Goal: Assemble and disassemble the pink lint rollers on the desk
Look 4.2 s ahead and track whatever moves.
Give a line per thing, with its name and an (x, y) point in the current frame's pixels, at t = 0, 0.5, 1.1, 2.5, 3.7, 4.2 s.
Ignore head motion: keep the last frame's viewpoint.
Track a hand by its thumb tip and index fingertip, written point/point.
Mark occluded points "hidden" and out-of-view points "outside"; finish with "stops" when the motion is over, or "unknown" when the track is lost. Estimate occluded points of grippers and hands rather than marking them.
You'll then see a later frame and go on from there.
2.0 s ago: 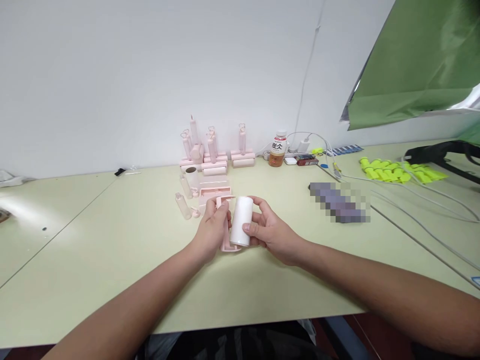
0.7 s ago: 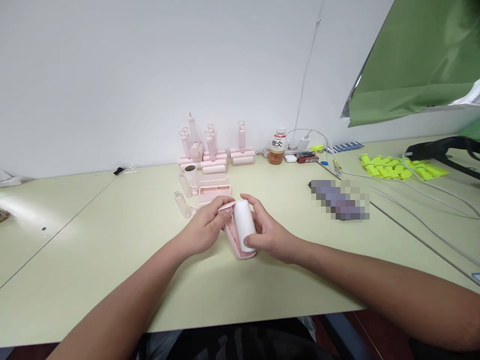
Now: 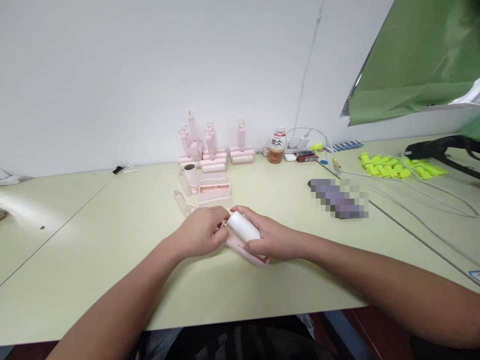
white lint roll: (245, 229) (245, 233) (247, 225) (258, 202) stops
pink roller frame: (241, 248) (244, 251) (244, 244) (257, 212) stops
pink handle with heart loop: (181, 204) (181, 204) (181, 204) (182, 201) (187, 206) (222, 229)
left hand: (222, 229)/(226, 231) (222, 232)/(226, 237) (233, 225)/(236, 213) (190, 205)/(181, 202) (194, 217)/(183, 213) (240, 227)/(234, 228)
right hand: (251, 249)/(230, 219) (257, 252)/(230, 226) (244, 243)/(231, 205) (258, 206)/(255, 200) (260, 203)/(260, 193) (243, 241)/(227, 237)

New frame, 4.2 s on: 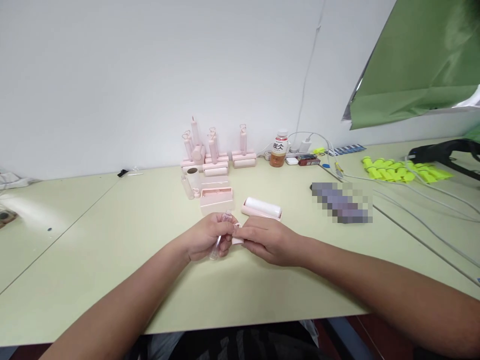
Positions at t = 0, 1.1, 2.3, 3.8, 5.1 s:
pink roller frame: (259, 214) (259, 214) (259, 214) (257, 210) (248, 220)
pink handle with heart loop: (224, 232) (227, 222) (233, 221) (229, 243) (222, 249)
left hand: (242, 231)/(237, 231) (212, 189)/(219, 209) (234, 215)/(233, 217) (242, 221)/(243, 236) (247, 231)/(239, 236)
right hand: (246, 244)/(229, 240) (242, 238)/(256, 243) (248, 233)/(262, 240) (262, 206)/(254, 194) (252, 228)/(246, 201)

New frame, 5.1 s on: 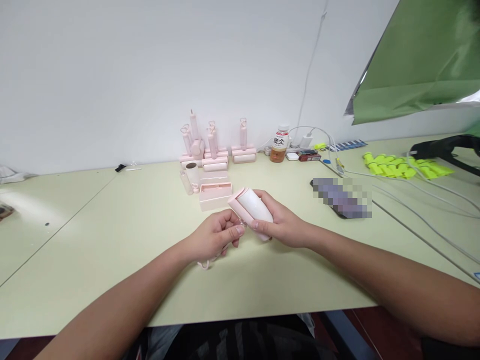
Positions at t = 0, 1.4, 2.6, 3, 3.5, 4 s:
white lint roll: (256, 208) (237, 207) (238, 205) (239, 203) hidden hidden
pink roller frame: (247, 216) (246, 217) (245, 214) (246, 214) (248, 205) (238, 211)
pink handle with heart loop: (221, 245) (271, 240) (270, 237) (271, 237) (272, 231) (255, 193)
translucent roller cover: (215, 201) (218, 198) (232, 195) (236, 197) (243, 194) (236, 221)
left hand: (246, 227)/(238, 232) (213, 206)/(214, 193) (225, 198)/(224, 195) (228, 201)/(226, 200) (245, 230)/(231, 190) (233, 208)/(233, 218)
right hand: (251, 223)/(245, 196) (247, 215)/(247, 227) (245, 210)/(251, 224) (244, 209)/(249, 223) (250, 198)/(247, 214) (245, 231)/(232, 225)

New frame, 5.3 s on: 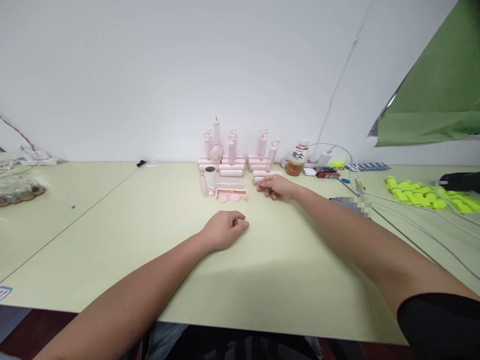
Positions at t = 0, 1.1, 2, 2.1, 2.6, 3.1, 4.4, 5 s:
white lint roll: (211, 178) (210, 180) (281, 196) (295, 190) (312, 191) (272, 211) (261, 224) (262, 219)
round pink end cap: (234, 198) (234, 198) hidden hidden hidden (242, 215) (251, 215) (255, 210)
left hand: (247, 223)/(245, 222) (246, 225)/(246, 225) (247, 220)/(241, 209) (247, 222)/(242, 211) (246, 223)/(243, 211) (243, 224)/(244, 211) (251, 221)/(250, 213) (251, 230)/(258, 211)
right hand: (258, 187)/(259, 187) (217, 175)/(213, 177) (285, 189)/(286, 190) (299, 184)/(300, 184) (314, 181)/(316, 184) (263, 207)/(266, 197) (247, 235)/(243, 219) (249, 227)/(246, 214)

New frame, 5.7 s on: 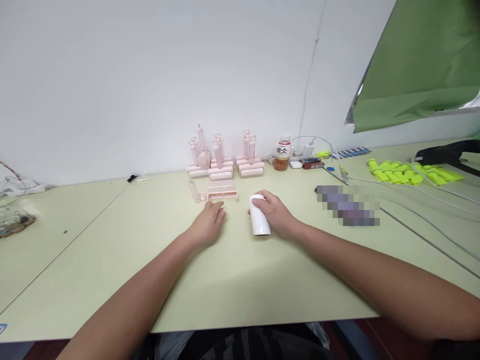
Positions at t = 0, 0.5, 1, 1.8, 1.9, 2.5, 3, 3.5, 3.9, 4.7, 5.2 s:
white lint roll: (259, 216) (247, 208) (246, 208) (248, 225) (248, 224) (249, 215) (251, 212) (250, 210) (251, 208) (245, 213) (244, 212)
pink roller frame: (223, 195) (223, 195) (223, 195) (223, 195) (223, 195) (223, 195) (222, 194) (226, 198) (228, 208) (236, 223) (229, 218)
round pink end cap: (257, 197) hidden hidden (258, 240) (258, 240) (258, 233) (256, 230) (254, 226) (252, 224) (246, 230) (244, 230)
round pink end cap: (223, 211) (224, 213) (225, 211) (235, 208) (235, 207) (239, 198) hidden hidden hidden hidden hidden
left hand: (224, 210)/(224, 206) (227, 207)/(221, 218) (226, 203)/(225, 213) (232, 209)/(231, 212) (229, 208)/(230, 206) (214, 205)/(214, 193) (214, 208)/(212, 197) (217, 208)/(220, 204) (224, 209)/(220, 215) (233, 220)/(229, 222) (228, 217)/(222, 194)
right hand: (250, 199)/(253, 200) (252, 198)/(256, 199) (252, 201)/(255, 200) (248, 227)/(238, 220) (248, 226)/(237, 218) (248, 215)/(240, 194) (247, 210)/(245, 196) (247, 207)/(248, 194) (248, 204)/(250, 192) (242, 212)/(244, 198) (241, 211)/(244, 197)

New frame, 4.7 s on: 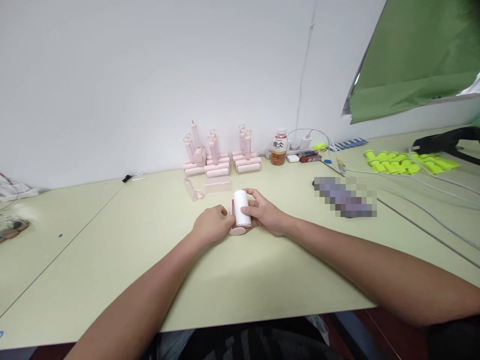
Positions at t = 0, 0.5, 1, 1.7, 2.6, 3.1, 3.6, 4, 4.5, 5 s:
white lint roll: (242, 209) (241, 208) (238, 211) (234, 217) (242, 227) (239, 232) (246, 240) (246, 240) (239, 244) (250, 250)
pink roller frame: (234, 220) (226, 215) (224, 221) (225, 222) (234, 220) (229, 232) (233, 241) (234, 242) (228, 244) (236, 250)
left hand: (231, 216)/(227, 219) (226, 214)/(219, 192) (219, 199)/(223, 197) (215, 197)/(219, 196) (238, 216)/(232, 195) (233, 224)/(245, 210) (239, 231)/(248, 211) (239, 231)/(249, 218) (239, 227)/(244, 222) (246, 241)/(251, 222)
right hand: (240, 208)/(241, 194) (239, 208)/(241, 193) (235, 211)/(240, 196) (233, 223)/(236, 196) (244, 202)/(226, 217) (242, 203)/(224, 227) (238, 211)/(227, 237) (237, 216)/(230, 235) (237, 211)/(225, 230) (235, 224)/(229, 245)

